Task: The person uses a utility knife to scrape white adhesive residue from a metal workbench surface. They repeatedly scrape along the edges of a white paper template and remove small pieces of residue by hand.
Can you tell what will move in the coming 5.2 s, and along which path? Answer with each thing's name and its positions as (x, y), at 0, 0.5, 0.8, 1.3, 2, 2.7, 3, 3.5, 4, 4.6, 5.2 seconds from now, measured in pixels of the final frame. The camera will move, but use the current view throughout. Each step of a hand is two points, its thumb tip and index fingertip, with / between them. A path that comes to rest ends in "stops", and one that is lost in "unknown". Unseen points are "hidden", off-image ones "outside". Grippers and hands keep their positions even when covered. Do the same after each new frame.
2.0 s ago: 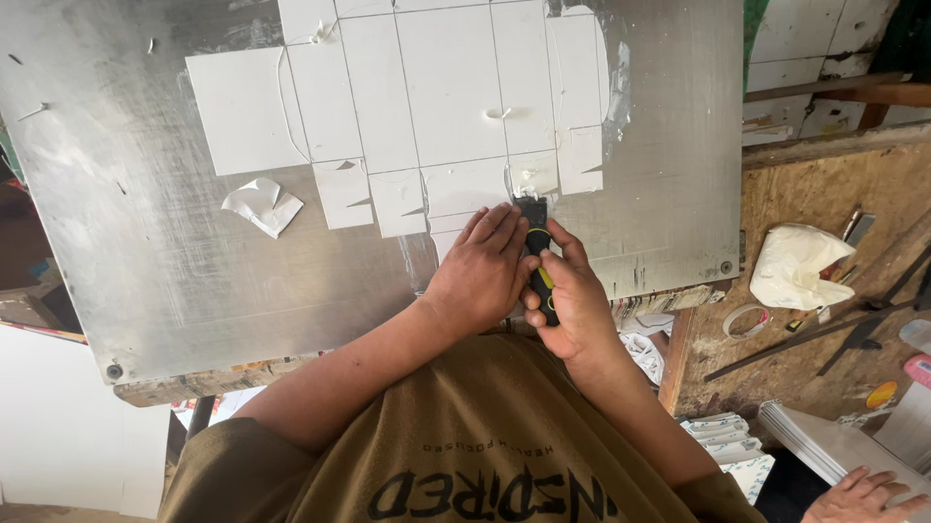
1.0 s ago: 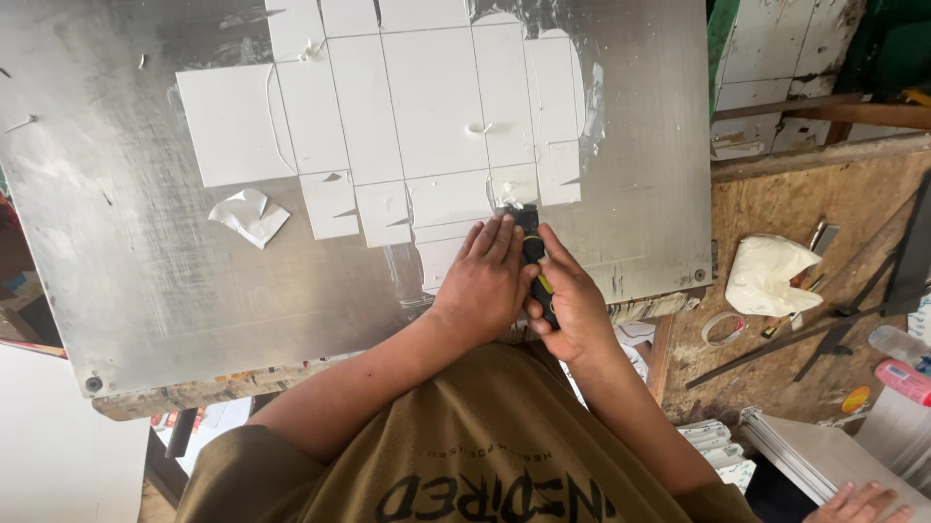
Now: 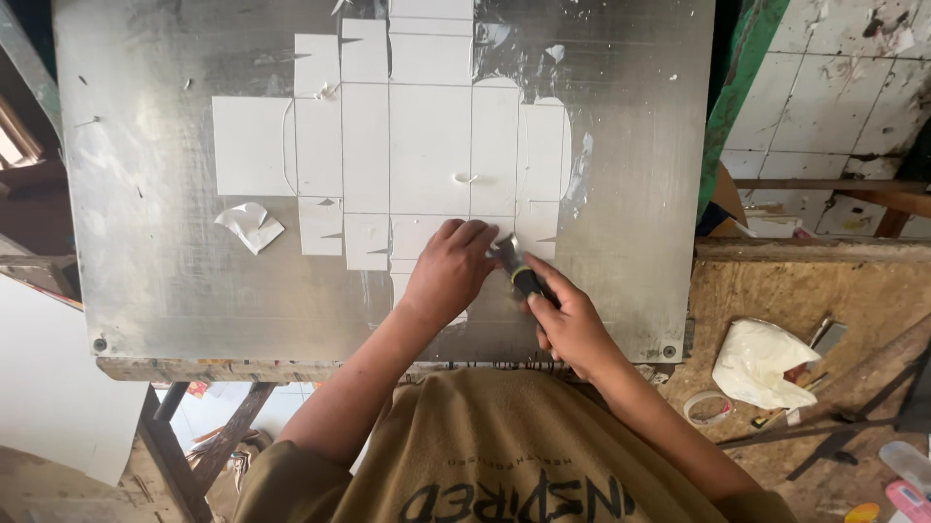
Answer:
scraper with black and yellow handle: (525, 279) (538, 298) (538, 298) (563, 281) (576, 274) (558, 281) (536, 280) (535, 309) (528, 275) (511, 289) (479, 289)
small curled white paper scrap: hidden hidden hidden hidden (512, 233) (417, 239) (322, 232) stops
left hand: (500, 263)/(497, 233) (485, 240)/(490, 241) (485, 238)/(491, 237) (480, 240)/(484, 238) (309, 385)/(300, 399) (433, 230)/(439, 224) (438, 301)/(434, 300) (525, 311)/(522, 302) (520, 277)/(519, 265) (502, 300)/(502, 272) (467, 298)/(473, 265)
right hand: (535, 297)/(527, 256) (546, 316)/(544, 275) (545, 315)/(544, 274) (572, 301)/(574, 259) (578, 294)/(578, 272) (575, 309)/(576, 267) (545, 311)/(542, 269) (543, 333)/(537, 297) (532, 297)/(532, 261) (514, 304)/(521, 270) (475, 302)/(500, 260)

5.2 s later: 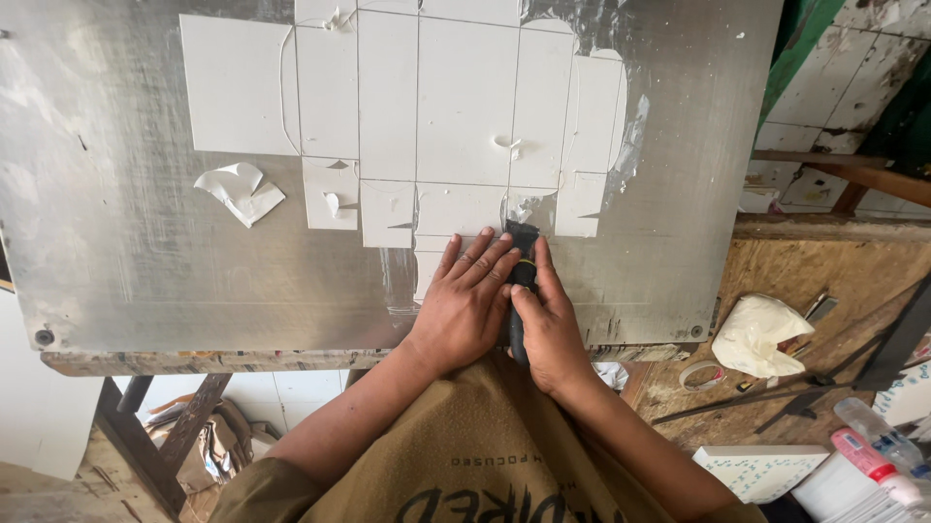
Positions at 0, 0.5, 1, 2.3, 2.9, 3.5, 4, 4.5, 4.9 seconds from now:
left hand: (511, 287)/(518, 249) (502, 282)/(512, 245) (502, 280)/(512, 242) (498, 268)/(510, 232) (509, 281)/(518, 243) (542, 344)/(523, 244) (541, 325)/(523, 236) (524, 332)/(514, 243) (510, 319)/(510, 234)
right hand: (517, 290)/(540, 241) (511, 281)/(539, 236) (513, 277)/(544, 234) (512, 259)/(544, 219) (519, 278)/(545, 228) (530, 279)/(556, 230) (536, 261)/(562, 215) (515, 269)/(548, 227) (511, 258)/(550, 222)

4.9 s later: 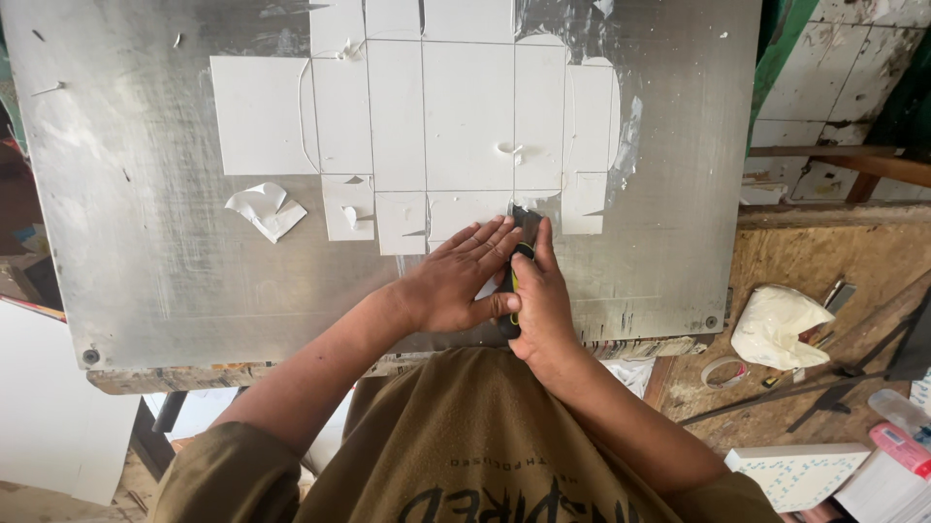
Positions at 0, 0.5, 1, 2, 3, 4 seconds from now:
scraper with black and yellow handle: (519, 261) (524, 256) (551, 296) (592, 227) (588, 213) (579, 219)
left hand: (524, 310)/(519, 230) (511, 255)/(525, 220) (514, 198)/(511, 191) (573, 272)/(583, 240) (567, 252)/(586, 220) (560, 260)/(581, 230)
right hand: (521, 254)/(556, 218) (534, 241)/(546, 210) (552, 298)/(565, 255) (600, 248)/(585, 209) (607, 227)/(577, 202) (599, 231)/(566, 202)

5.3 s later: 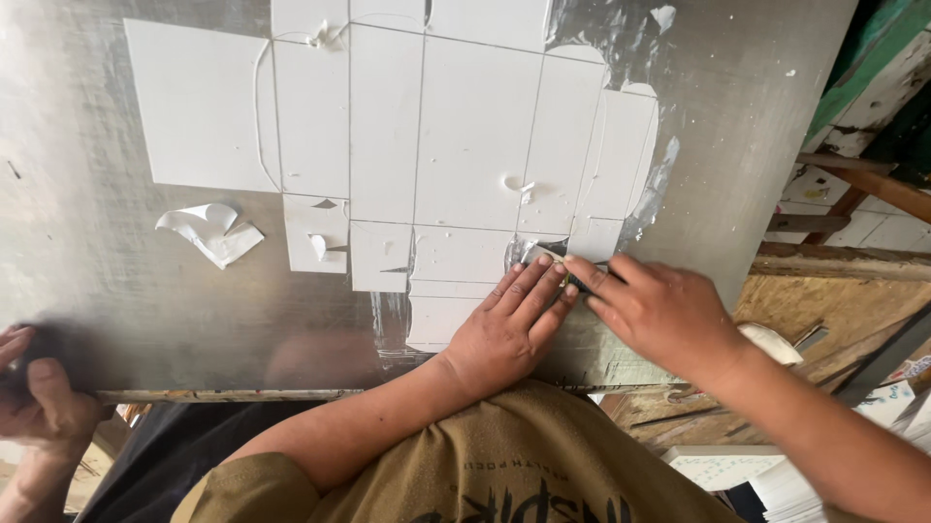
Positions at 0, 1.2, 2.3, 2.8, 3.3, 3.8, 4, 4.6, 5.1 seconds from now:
scraper with black and yellow handle: (582, 276) (578, 273) (629, 349) (563, 362) (549, 352) (550, 335) (553, 338) (563, 342) (573, 342)
left hand: (556, 323)/(574, 288) (549, 328)/(571, 288) (562, 350)/(576, 314) (580, 352)/(576, 332) (600, 408)/(603, 366) (544, 329)/(532, 324) (571, 335)/(546, 339) (577, 332)/(548, 336) (589, 327)/(565, 344)
right hand: (593, 301)/(567, 259) (587, 292)/(562, 253) (623, 370)/(637, 326) (565, 362)/(554, 348) (561, 323)/(536, 328) (559, 319)/(535, 339) (565, 319)/(531, 340) (577, 321)/(545, 339) (581, 322)/(553, 346)

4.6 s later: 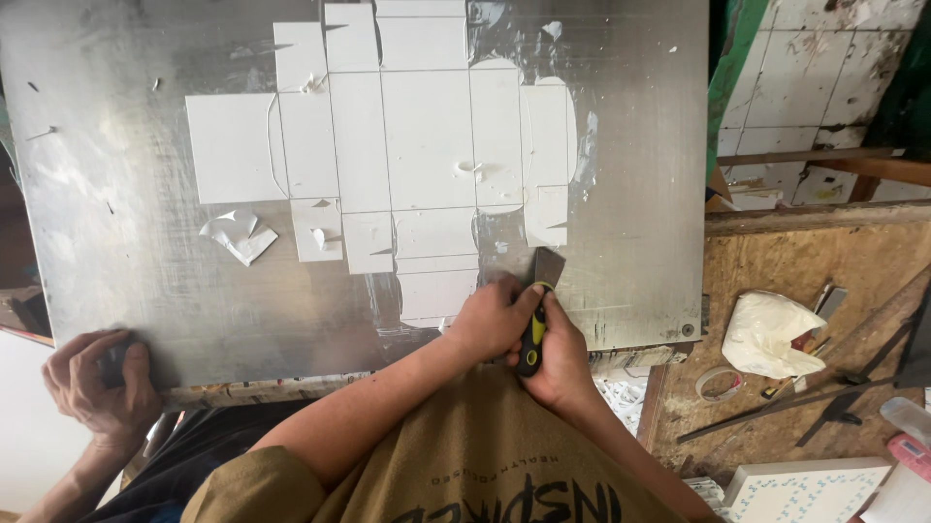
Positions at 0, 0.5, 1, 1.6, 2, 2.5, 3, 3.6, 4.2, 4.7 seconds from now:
scraper with black and yellow handle: (537, 305) (544, 303) (549, 317) (566, 304) (548, 322) (565, 285) (551, 321) (542, 296) (532, 292) (566, 299)
left hand: (540, 285)/(524, 304) (551, 280)/(539, 308) (558, 298)/(552, 325) (573, 284)/(563, 317) (562, 308)/(550, 332) (579, 260)/(562, 294) (543, 280)/(514, 290) (556, 258)/(536, 280) (529, 265)/(523, 304) (538, 280)/(518, 289)
right hand: (548, 287)/(522, 308) (549, 285)/(528, 309) (555, 300)/(542, 322) (568, 282)/(554, 303) (551, 300)/(535, 319) (571, 264)/(553, 283) (554, 309)/(535, 317) (544, 268)/(535, 287) (536, 271)/(525, 292) (568, 284)/(553, 295)

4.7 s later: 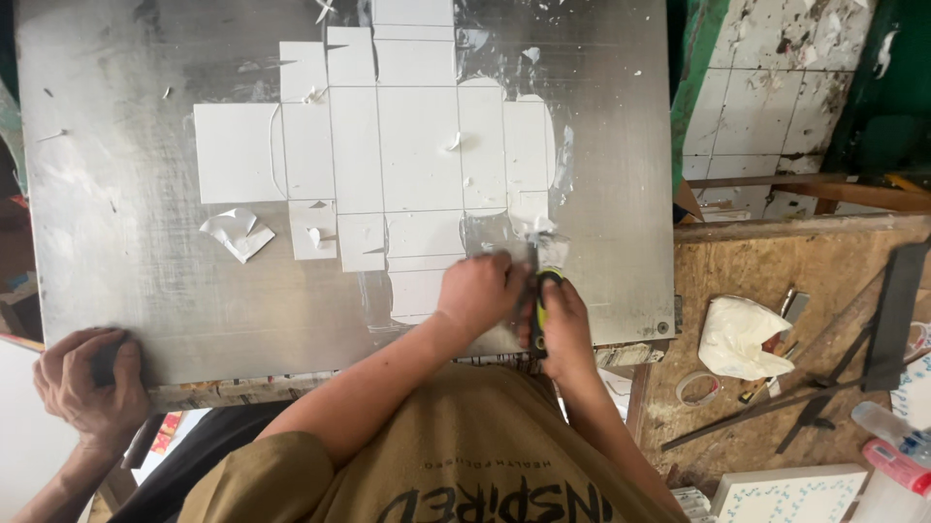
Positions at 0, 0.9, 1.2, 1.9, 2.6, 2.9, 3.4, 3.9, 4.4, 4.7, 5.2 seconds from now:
scraper with black and yellow handle: (547, 293) (568, 298) (572, 295) (593, 276) (620, 232) (619, 225) (619, 225) (619, 225) (596, 228) (600, 225) (608, 221)
white paper flap piece with slit: (529, 214) (530, 208) (528, 203) (538, 209) (528, 207) (532, 206) (533, 210) (521, 231) (523, 222) (518, 217) (559, 325)
left hand: (521, 275)/(502, 285) (519, 210)/(514, 208) (519, 205)/(519, 194) (541, 220)/(534, 221) (533, 218)/(527, 225) (541, 215)/(528, 217) (541, 221)/(540, 233) (526, 256)/(523, 269) (536, 301)/(507, 318) (528, 229)/(512, 249) (565, 337)/(544, 347)
right hand: (548, 279)/(535, 290) (572, 287)/(556, 290) (577, 285)/(559, 287) (592, 264)/(575, 271) (616, 228)/(601, 234) (614, 220)/(600, 229) (616, 220)/(602, 230) (616, 227)/(605, 227) (603, 234)/(588, 229) (604, 229)/(588, 225) (612, 236)/(603, 213)

